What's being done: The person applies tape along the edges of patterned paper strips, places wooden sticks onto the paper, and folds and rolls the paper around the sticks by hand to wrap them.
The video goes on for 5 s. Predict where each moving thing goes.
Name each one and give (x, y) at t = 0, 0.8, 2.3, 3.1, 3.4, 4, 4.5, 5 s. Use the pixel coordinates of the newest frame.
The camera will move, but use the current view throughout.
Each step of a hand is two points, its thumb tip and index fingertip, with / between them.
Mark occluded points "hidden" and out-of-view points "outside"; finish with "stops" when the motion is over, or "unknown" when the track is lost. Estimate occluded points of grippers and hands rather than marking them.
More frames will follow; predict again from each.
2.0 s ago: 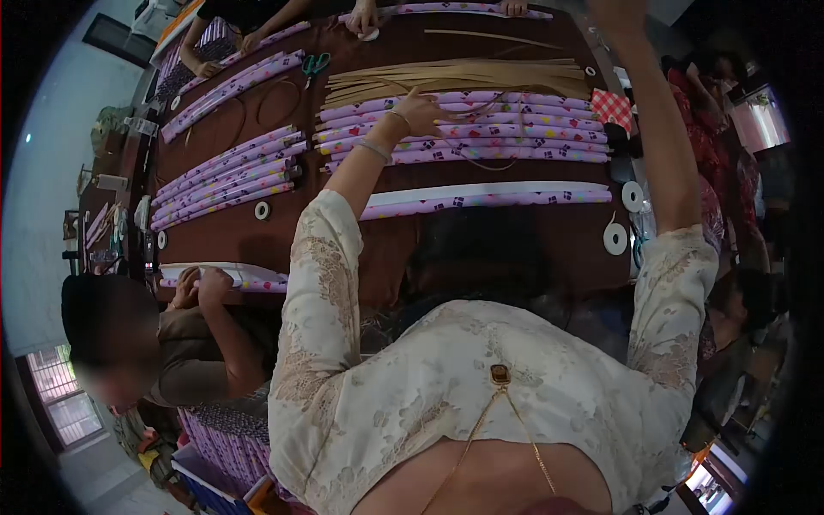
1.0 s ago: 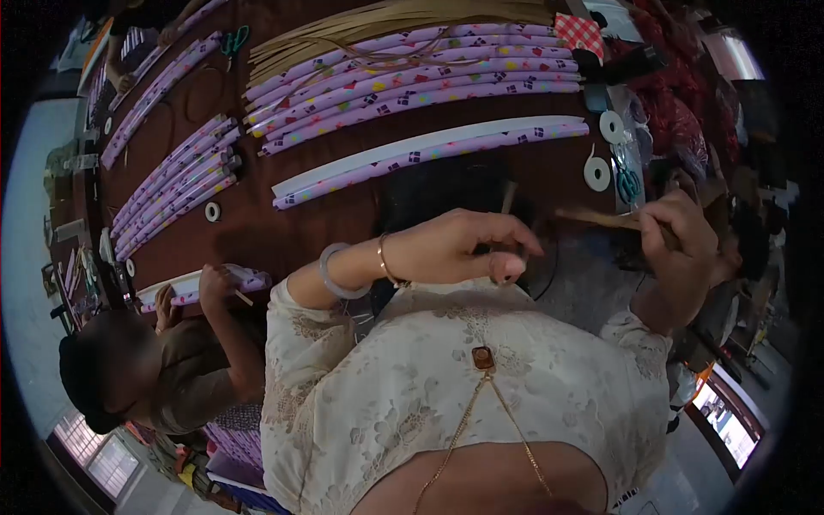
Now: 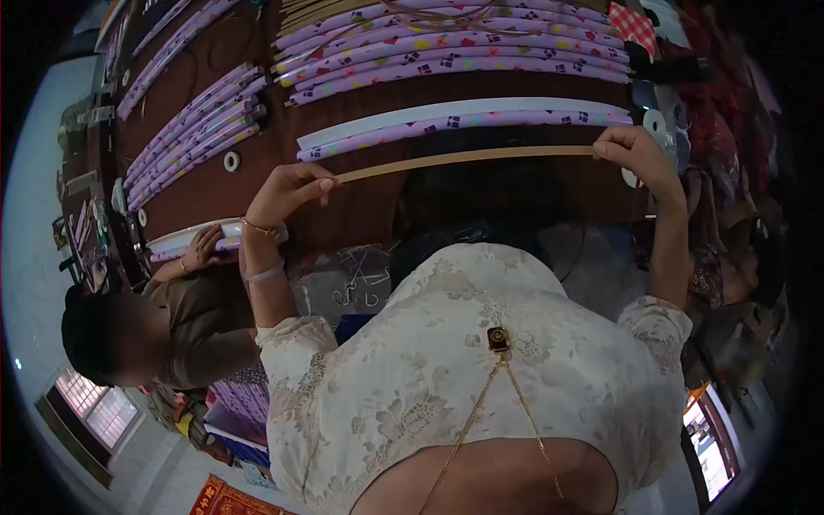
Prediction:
long flat tan strip: (466, 156) (457, 118) (475, 105) (459, 107) stops
left hand: (330, 182)/(335, 186) (288, 157)/(286, 157) (291, 141)/(291, 138) (292, 144)/(283, 142) stops
right hand: (598, 146)/(600, 155) (642, 122)/(643, 126) (631, 115)/(628, 112) stops

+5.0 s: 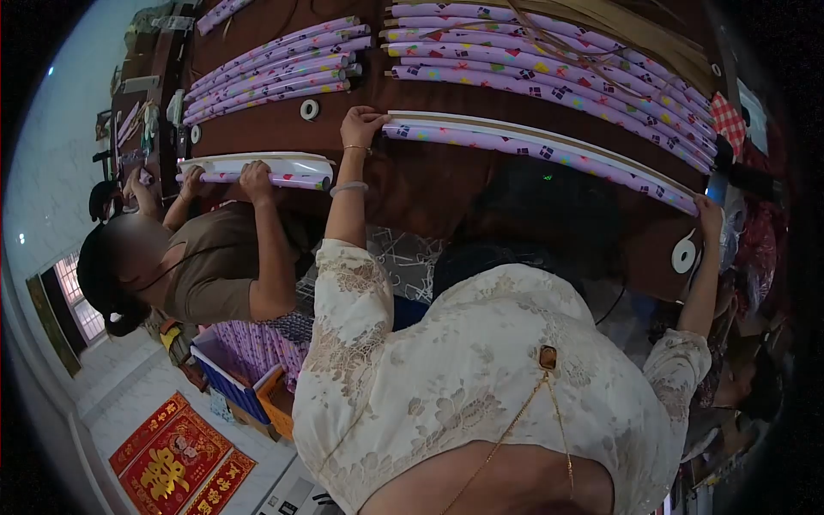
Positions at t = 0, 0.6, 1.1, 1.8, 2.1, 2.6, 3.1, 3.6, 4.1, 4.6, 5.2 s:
long flat tan strip: (552, 140) (563, 147) stops
right hand: (696, 196)/(696, 195) (694, 196)/(695, 196) (695, 194)/(697, 197) (700, 195)/(697, 201) (700, 197)/(697, 201) (702, 198)/(700, 202) (699, 199)/(703, 202) (698, 201)/(701, 202) (689, 195)/(691, 191) (619, 174)/(618, 166) (688, 196)/(686, 193)

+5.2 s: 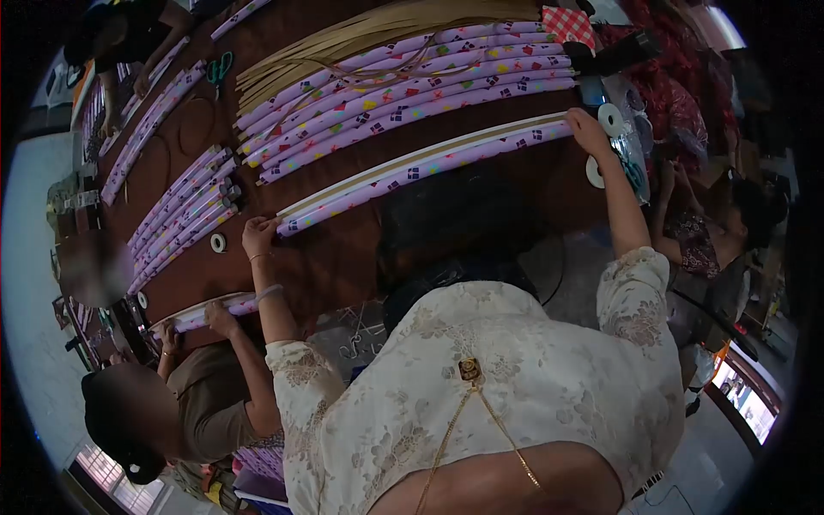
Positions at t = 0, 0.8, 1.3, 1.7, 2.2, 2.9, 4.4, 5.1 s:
long flat tan strip: (426, 154) (407, 160) (412, 161) (416, 157) (406, 160) (395, 163) (418, 153) (421, 147)
left hand: (277, 217)/(265, 219) (279, 218)/(266, 219) (279, 219)/(267, 220) (280, 219)/(267, 221) (281, 217)/(267, 220) (291, 205)/(274, 205) (349, 212)/(340, 191) (345, 203)/(339, 189)
right hand: (567, 118)/(565, 117) (415, 154)/(418, 153) (310, 200)/(314, 200) (333, 192)/(339, 192) (420, 158)/(422, 156) (422, 171)/(422, 159) (507, 154)/(505, 136) (505, 152)/(501, 133)

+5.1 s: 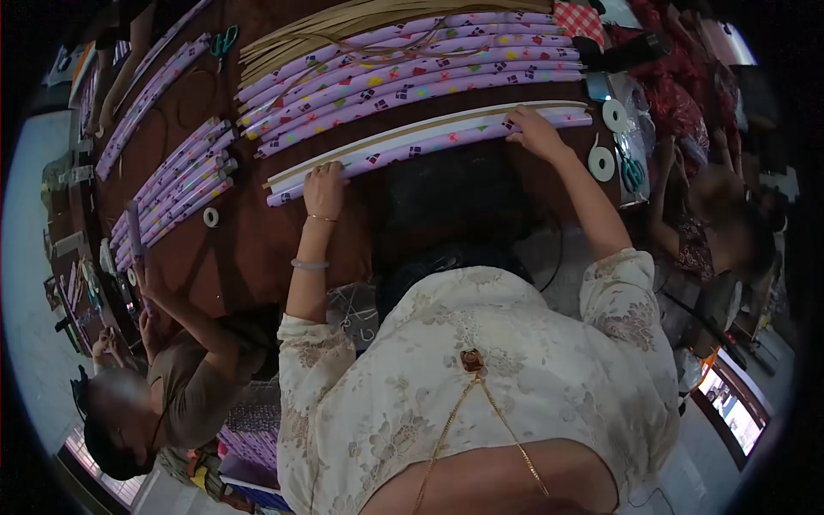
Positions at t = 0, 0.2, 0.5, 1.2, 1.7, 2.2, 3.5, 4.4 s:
purple patterned paper roll: (429, 144) (436, 142) (442, 139) (469, 134) (462, 136) (444, 139) (428, 140) (425, 142)
right hand: (511, 139)/(509, 119) (510, 140)/(508, 120) (511, 140)/(511, 120) (513, 139)/(512, 118) (551, 136)/(550, 116) (571, 134)/(569, 118) (495, 118)/(488, 108) (491, 125)/(486, 119)

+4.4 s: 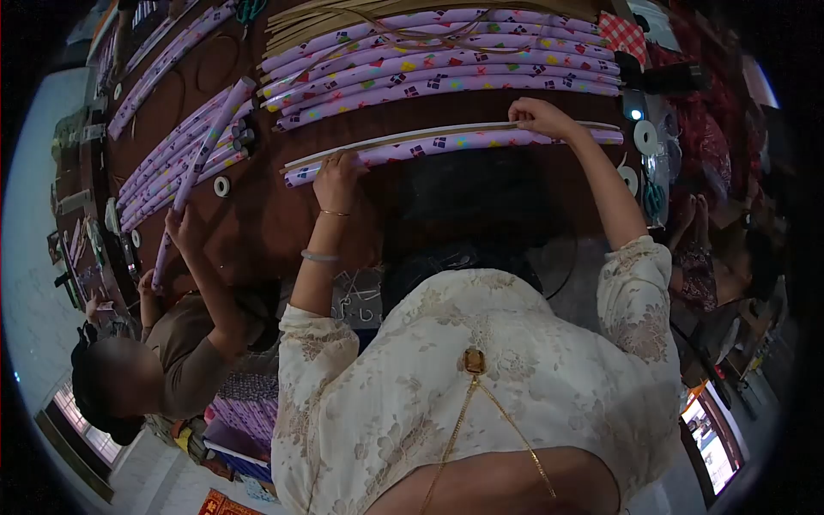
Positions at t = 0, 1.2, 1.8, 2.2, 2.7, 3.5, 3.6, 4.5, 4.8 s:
right hand: (520, 127)/(516, 121) (525, 128)/(529, 121) (553, 139)/(555, 119) (588, 146)/(586, 129) (595, 148)/(595, 129) (599, 143)/(600, 127) stops

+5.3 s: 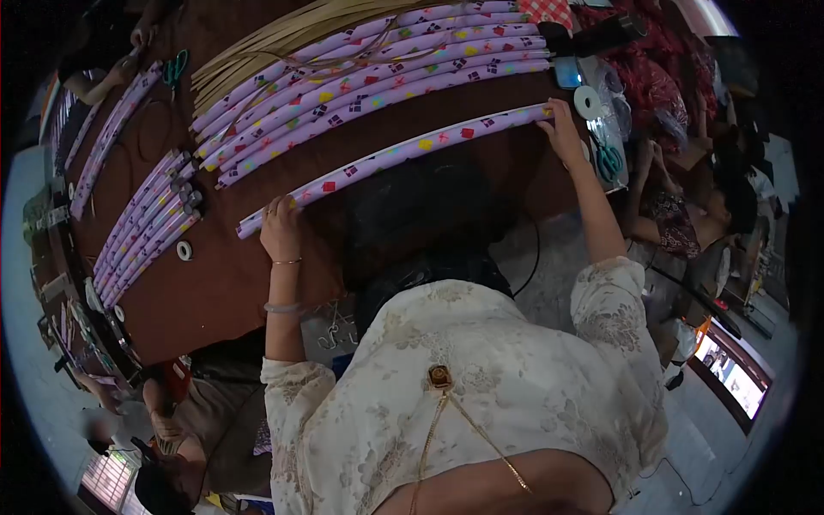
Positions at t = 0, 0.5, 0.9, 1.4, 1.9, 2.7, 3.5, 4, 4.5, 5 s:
purple patterned paper roll: (399, 152) (397, 151) (393, 146) (391, 146) (386, 132) (389, 130) (375, 136) (372, 139) stops
left hand: (296, 207)/(288, 197) (298, 204)/(287, 189) (299, 199)/(283, 175) (287, 192)/(283, 178) (282, 180)/(278, 170) stops
right hand: (541, 122)/(546, 106) (542, 119)/(540, 103) (537, 116)/(533, 98) (536, 112)/(530, 95) (521, 100)/(520, 83) (544, 101)/(555, 80) (470, 112)/(445, 103) (452, 120)/(423, 113) (455, 120)/(425, 120) (425, 130)/(394, 116)

